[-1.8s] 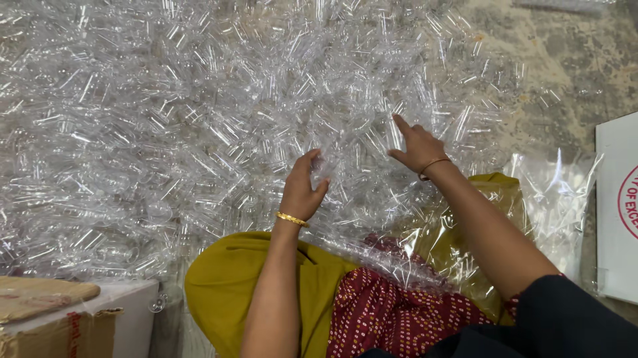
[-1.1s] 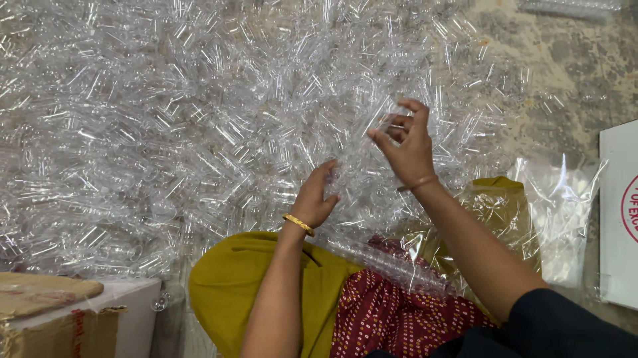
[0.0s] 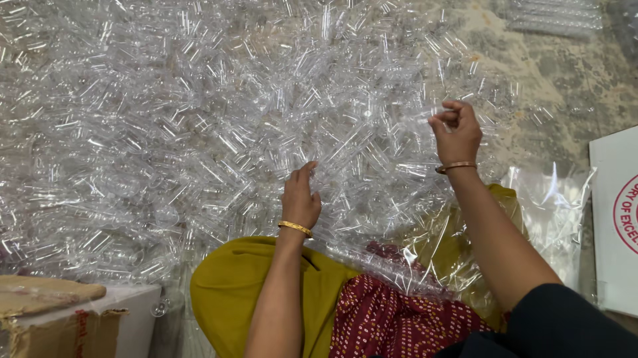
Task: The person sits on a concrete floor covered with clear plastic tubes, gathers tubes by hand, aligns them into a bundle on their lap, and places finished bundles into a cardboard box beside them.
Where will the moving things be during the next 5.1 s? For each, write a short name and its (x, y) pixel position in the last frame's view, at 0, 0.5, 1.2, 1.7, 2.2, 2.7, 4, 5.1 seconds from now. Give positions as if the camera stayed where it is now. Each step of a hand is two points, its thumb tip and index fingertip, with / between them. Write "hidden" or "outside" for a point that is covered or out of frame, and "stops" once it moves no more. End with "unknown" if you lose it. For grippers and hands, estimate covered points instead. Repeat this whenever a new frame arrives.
long stack of clear plastic tubes: (349, 144) (351, 134) (333, 171) (328, 186) (329, 190) (334, 185) (337, 193) (335, 193)
left hand: (314, 195)/(313, 162) (343, 197)/(332, 162) (303, 171)/(304, 142) (288, 163)/(291, 142) (288, 160)/(285, 135) (305, 167)/(299, 141) (320, 173)/(287, 139) (315, 175)/(288, 141)
right hand: (429, 118)/(442, 103) (377, 180)/(382, 150) (351, 228)/(348, 199) (356, 240)/(355, 208) (363, 246)/(357, 218) (366, 236)/(365, 210) (355, 244)/(367, 217) (350, 243)/(364, 214)

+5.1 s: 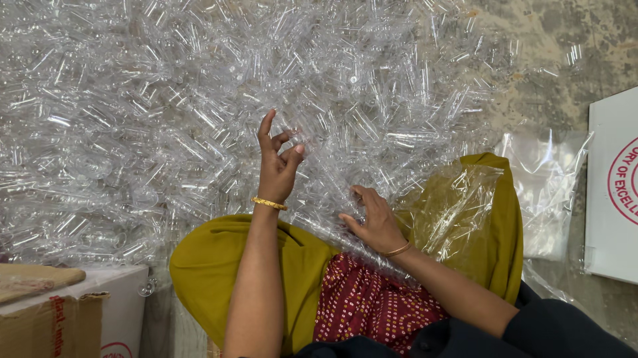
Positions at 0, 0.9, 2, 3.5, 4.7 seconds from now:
long stack of clear plastic tubes: (323, 167) (323, 165) (321, 166) (307, 165) (315, 170)
left hand: (301, 149)/(271, 113) (301, 147)/(271, 114) (299, 146)/(269, 114) (261, 137)/(263, 116) (273, 138)/(272, 114)

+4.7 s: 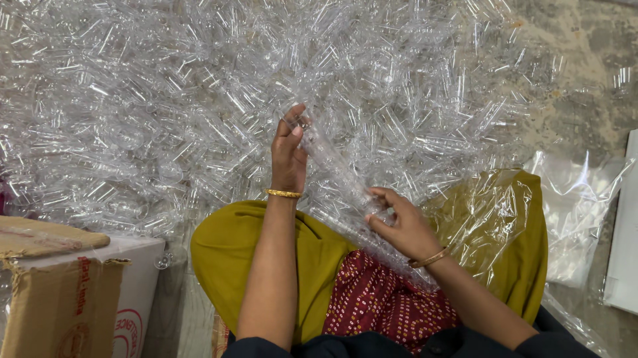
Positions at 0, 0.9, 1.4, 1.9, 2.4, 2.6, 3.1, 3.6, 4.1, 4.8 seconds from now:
long stack of clear plastic tubes: (337, 167) (373, 180) (398, 108) (389, 110) (394, 103) (385, 107) (345, 157) stops
left hand: (300, 131)/(300, 107) (317, 139)/(317, 118) (364, 188)/(368, 160) (357, 180)/(364, 152) (354, 169)/(355, 169) (345, 157)/(348, 160) (308, 126)/(312, 114) (317, 132)/(309, 112) (316, 131)/(310, 106) (312, 128)/(315, 104)
right hand: (367, 220)/(371, 194) (389, 215)/(397, 185) (381, 171)/(395, 139) (368, 186)/(388, 136) (366, 178)/(391, 130) (365, 184)/(387, 135) (361, 210)/(368, 179) (360, 212)/(377, 181) (358, 213)/(380, 181) (368, 213)/(379, 177)

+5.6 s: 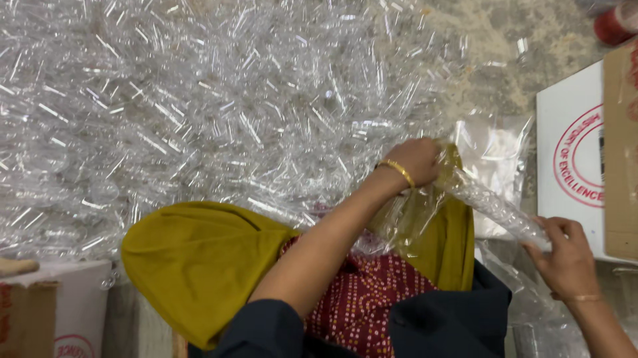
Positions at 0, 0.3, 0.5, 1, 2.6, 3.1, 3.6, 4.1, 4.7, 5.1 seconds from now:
long stack of clear plastic tubes: (493, 207) (478, 208) (439, 203) hidden hidden hidden hidden hidden hidden hidden
clear plastic bag: (414, 204) (398, 209) (406, 200) (403, 214) stops
small paper cup of tea: hidden hidden hidden hidden hidden hidden hidden hidden outside (351, 5)
left hand: (437, 165)/(434, 160) (440, 160)/(446, 158) (489, 190)/(493, 185) (598, 300)/(609, 299) (239, 137)/(247, 128) (252, 140)/(263, 126) (256, 139)/(268, 127) (251, 131)/(256, 125) (247, 136)/(251, 128) (242, 153)/(247, 143)
right hand: (523, 244)/(535, 215) (510, 237)/(514, 209) (485, 228)/(490, 206) (418, 229)/(410, 210) outside outside outside unknown

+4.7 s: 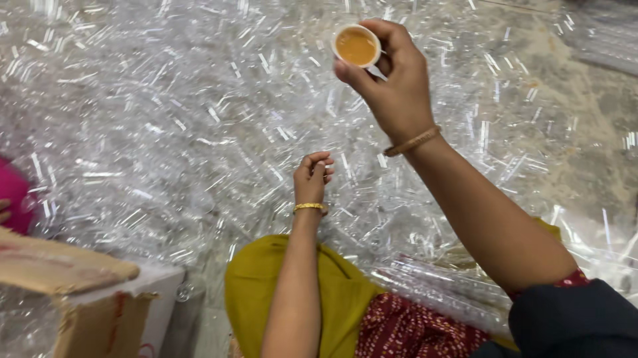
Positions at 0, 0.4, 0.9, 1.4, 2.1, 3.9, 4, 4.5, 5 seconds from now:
small paper cup of tea: (356, 48) (478, 72) (539, 80) (553, 78) (575, 73) hidden hidden hidden hidden
left hand: (322, 162)/(326, 155) (314, 178)/(321, 169) (303, 174)/(307, 162) (301, 177)/(305, 166) (298, 179)/(302, 171) (299, 180)/(304, 173) (301, 178)/(306, 173) (312, 180)/(318, 166) (282, 173)/(287, 156)
right hand: (337, 66)/(359, 25) (458, 83)/(485, 59) (520, 82)/(550, 71) (538, 78)/(566, 70) (561, 70)/(589, 65) unknown

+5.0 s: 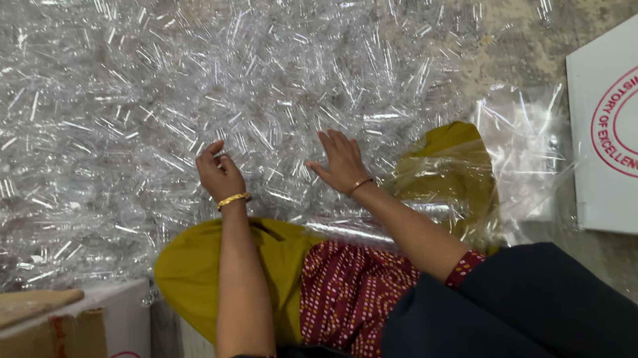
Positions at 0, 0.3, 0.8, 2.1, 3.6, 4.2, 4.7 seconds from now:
clear plastic bag: (469, 189) (469, 189) (473, 210) (441, 250) stops
short clear plastic tube: hidden hidden hidden (374, 116) (375, 148) (305, 178) (314, 159)
left hand: (222, 160)/(220, 142) (223, 156)/(219, 137) (233, 155)/(234, 136) (248, 158)/(248, 142) (237, 142)/(230, 129) (305, 176)/(302, 160) (314, 188)/(317, 167)
right hand: (309, 164)/(320, 131) (330, 151)/(340, 126) (373, 211)/(365, 199) (374, 135)/(376, 109) (366, 148)/(378, 130) (311, 180)/(291, 159) (320, 131)/(309, 126)

